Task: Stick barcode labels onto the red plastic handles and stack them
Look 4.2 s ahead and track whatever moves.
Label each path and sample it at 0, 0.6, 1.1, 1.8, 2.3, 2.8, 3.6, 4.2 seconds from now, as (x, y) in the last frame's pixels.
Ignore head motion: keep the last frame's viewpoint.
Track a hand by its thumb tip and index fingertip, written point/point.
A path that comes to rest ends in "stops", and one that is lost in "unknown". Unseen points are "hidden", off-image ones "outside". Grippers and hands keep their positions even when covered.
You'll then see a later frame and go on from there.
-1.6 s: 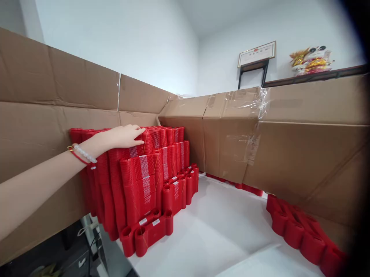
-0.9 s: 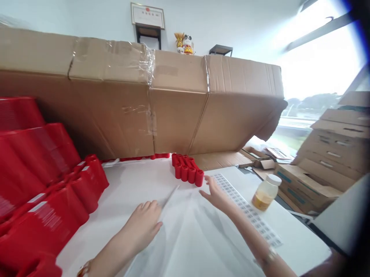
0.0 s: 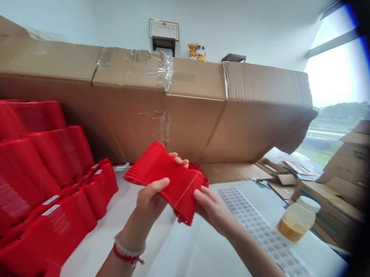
stack of red plastic handles: (166, 179) (112, 193) (123, 186) (126, 189) (142, 183) (147, 185) (156, 191) (151, 203)
thin yellow rubber band: (186, 190) (155, 206) (109, 216) (135, 244) (190, 239) (220, 236) hidden hidden
left hand: (168, 175)/(175, 159) (113, 171)/(128, 162) (125, 168)/(121, 165) (128, 173)/(138, 160) (149, 168)/(149, 170) (151, 165)/(158, 166) (140, 191)/(137, 163) (143, 201)/(143, 197)
right hand: (192, 192)/(176, 189) (195, 199)/(206, 209) (154, 200)/(166, 213) outside unknown

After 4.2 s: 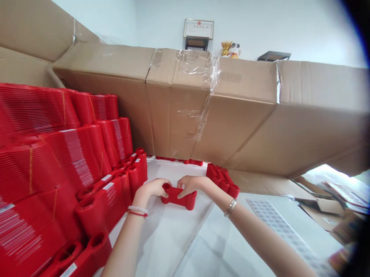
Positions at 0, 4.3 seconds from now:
stack of red plastic handles: (179, 197) (179, 209)
left hand: (172, 193)/(172, 190) (156, 194)/(155, 186)
right hand: (180, 196)/(180, 192) (174, 213)/(175, 208)

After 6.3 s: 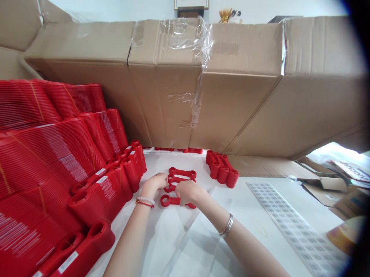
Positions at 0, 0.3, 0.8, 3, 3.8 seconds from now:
stack of red plastic handles: (175, 201) (175, 201) (175, 201) (175, 201) (184, 200)
small stack of red plastic handles: (171, 188) (183, 188) stops
small stack of red plastic handles: (177, 179) (178, 180) (181, 180) hidden (200, 182)
white barcode label sheet: hidden hidden hidden (224, 176) (299, 134)
left hand: (173, 184)/(170, 182) (172, 184)/(169, 183) (172, 185)/(169, 184) (218, 181)/(215, 178) (194, 201)/(191, 194)
right hand: (179, 205)/(179, 198) (184, 186)/(185, 183) (188, 174)/(188, 170) (257, 144)/(259, 123) (265, 147)/(265, 146)

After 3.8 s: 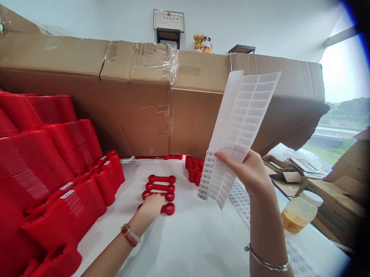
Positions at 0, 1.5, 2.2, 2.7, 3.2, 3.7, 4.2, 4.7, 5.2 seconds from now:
stack of red plastic handles: (162, 208) (167, 172) (182, 166) (201, 143) (192, 151) (189, 153) (177, 163) stops
white barcode label sheet: (236, 140) (185, 177) (201, 170) (221, 164) (224, 153) (216, 160) (205, 174) (203, 176) (203, 177)
small barcode label: hidden hidden hidden hidden hidden (191, 176) (175, 167) stops
right hand: (215, 152)/(219, 150) (175, 163)/(187, 176) (192, 160)/(199, 170) (221, 142)/(218, 160) (214, 153)/(212, 171) (207, 152)/(208, 170) (201, 157)/(201, 172) (199, 155)/(197, 172) (199, 156)/(197, 172)

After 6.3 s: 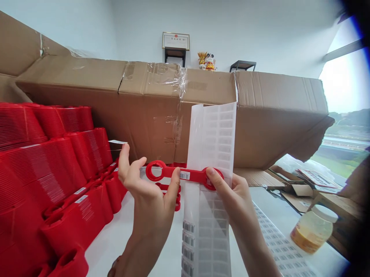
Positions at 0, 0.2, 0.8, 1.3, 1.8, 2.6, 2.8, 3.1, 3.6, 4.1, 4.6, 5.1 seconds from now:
stack of red plastic handles: (184, 175) (183, 177) (186, 179) (183, 179) (192, 175) (195, 183) (196, 183) (196, 184) (196, 185) (195, 184) (193, 182) (191, 185)
white barcode label sheet: (208, 189) (204, 189) (211, 179) (212, 164) (208, 174) (206, 168) (206, 168) (206, 168) (207, 169) (206, 169) (204, 170) (210, 174)
red plastic handle: (184, 175) (183, 177) (186, 180) (218, 208) (222, 211) (219, 217) stops
red plastic handle: hidden hidden hidden (183, 179) (192, 175) (195, 183) (196, 183) (196, 184) (196, 185) (195, 184) (193, 182) (191, 185)
small barcode label: (184, 175) (179, 177) (185, 181) (203, 195) (222, 209) hidden hidden hidden hidden hidden hidden hidden
small barcode label: (117, 142) (123, 142) (168, 158) (175, 163) (140, 151) (193, 184) (194, 184) (192, 185) (192, 185) (191, 184) (190, 181) (188, 185)
small barcode label: hidden hidden hidden hidden (146, 169) (185, 220) (186, 219) (185, 218) (185, 217) (184, 218) hidden hidden
left hand: (177, 170)/(155, 161) (188, 171)/(162, 163) (163, 164)/(167, 159) (164, 180)/(174, 167) (143, 162)/(130, 149) (192, 177)/(176, 173) (192, 178)/(177, 173) (191, 178)/(176, 172) (189, 179)/(177, 172) (188, 178)/(175, 172) (184, 172)/(162, 166) (196, 180)/(158, 152)
right hand: (206, 168)/(206, 187) (200, 171)/(203, 190) (206, 174)/(203, 181) (207, 175)/(203, 176) (222, 179)/(220, 185) (222, 185)/(219, 192) (223, 186)/(220, 193) (224, 187)/(221, 195) (224, 187)/(221, 197) (224, 188)/(219, 196) (222, 186)/(214, 190) (219, 187)/(216, 194)

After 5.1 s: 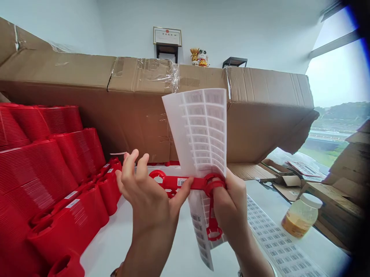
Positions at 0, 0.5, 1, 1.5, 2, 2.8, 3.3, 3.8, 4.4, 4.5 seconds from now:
stack of red plastic handles: (185, 183) (187, 181) (193, 171) (188, 176) (187, 175) (187, 177) (185, 184) stops
white barcode label sheet: (203, 171) (213, 169) (219, 158) (209, 174) (211, 178) (203, 173) (194, 175) stops
red plastic handle: (213, 213) (217, 213) (217, 200) (226, 207) (226, 199) (217, 211) (213, 215) stops
red plastic handle: (185, 183) (187, 181) (194, 171) (192, 176) (198, 199) (207, 216) (203, 221) stops
small barcode label: hidden (218, 213) (218, 200) hidden hidden hidden hidden hidden hidden hidden
small barcode label: (183, 182) (189, 181) (196, 171) (199, 175) (205, 190) (209, 210) (204, 218) stops
small barcode label: hidden hidden hidden hidden hidden (173, 183) (180, 186) stops
left hand: (190, 177)/(150, 151) (175, 174)/(156, 156) (163, 162)/(171, 173) (170, 179)/(180, 170) (174, 182)/(178, 185) (169, 182)/(143, 159) (176, 179)/(151, 161) (178, 182)/(158, 169) (178, 178)/(158, 170) (177, 178)/(157, 171)
right hand: (213, 183)/(211, 190) (214, 178)/(210, 183) (221, 175)/(216, 175) (212, 169)/(205, 171) (208, 164)/(204, 169) (215, 174)/(216, 186) (209, 179)/(210, 191) stops

